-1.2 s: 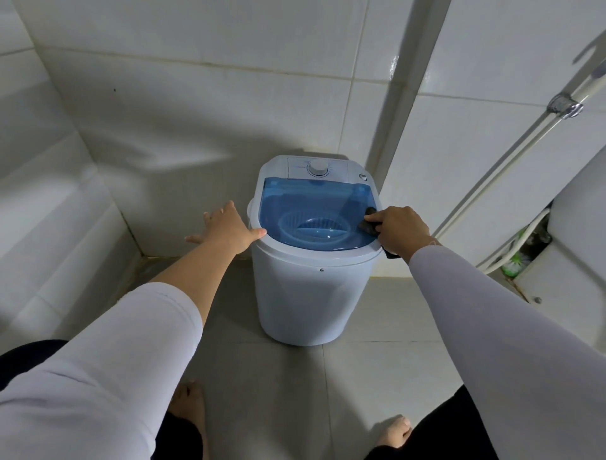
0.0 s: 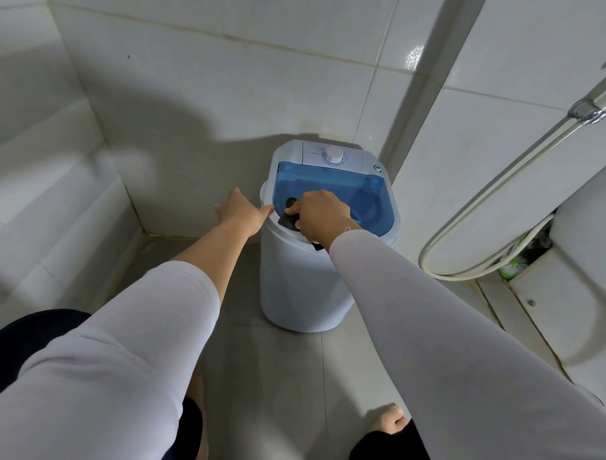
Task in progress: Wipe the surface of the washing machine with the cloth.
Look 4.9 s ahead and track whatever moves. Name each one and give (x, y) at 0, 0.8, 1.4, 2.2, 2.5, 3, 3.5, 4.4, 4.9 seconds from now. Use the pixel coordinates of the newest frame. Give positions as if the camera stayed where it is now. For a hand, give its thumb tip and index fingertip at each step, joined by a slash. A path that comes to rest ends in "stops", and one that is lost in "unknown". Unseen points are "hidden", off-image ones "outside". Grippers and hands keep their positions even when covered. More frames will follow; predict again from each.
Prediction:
dark grey cloth: (291, 217) (351, 229) (394, 230) (339, 201) (341, 206) (350, 213) (328, 207) (344, 216) (353, 220)
left hand: (271, 203)/(232, 189) (293, 209)/(254, 186) (295, 212)/(258, 184) (291, 210)/(255, 182) (290, 211)/(257, 189) (297, 211)/(262, 188) (290, 212)/(257, 190) (288, 214)/(252, 183) (287, 213)/(252, 184)
right hand: (296, 214)/(293, 204) (358, 225)/(352, 219) (400, 230)/(394, 223) (357, 201)/(347, 185) (356, 210)/(335, 200) (347, 204)/(338, 195) (334, 203)/(319, 205) (342, 211)/(341, 198) (356, 218)/(351, 208)

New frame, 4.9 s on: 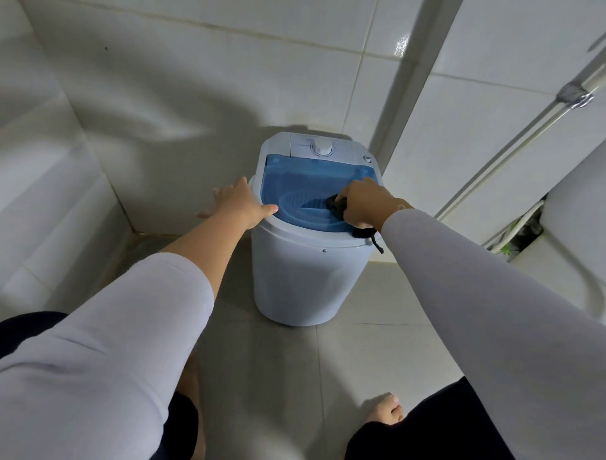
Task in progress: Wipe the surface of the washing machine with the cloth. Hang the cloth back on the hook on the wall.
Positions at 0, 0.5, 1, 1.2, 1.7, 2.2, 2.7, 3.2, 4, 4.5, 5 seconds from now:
dark grey cloth: (343, 212) (349, 201) (334, 193) (332, 193) (326, 186) (323, 140) (347, 112) (355, 75) outside hidden outside
left hand: (277, 206)/(240, 177) (278, 205)/(242, 177) (301, 180)/(297, 156) (308, 170)/(309, 165) (326, 138)/(322, 139) (349, 76)/(341, 77) (341, 53)/(338, 63) (359, 28)/(354, 38) outside unknown
right hand: (346, 209)/(341, 199) (347, 185)/(332, 184) (331, 178)/(331, 170) (331, 178)/(332, 172) (340, 150)/(350, 149) (363, 80)/(368, 87) (384, 62)/(367, 45) (368, 30)/(366, 40) outside unknown

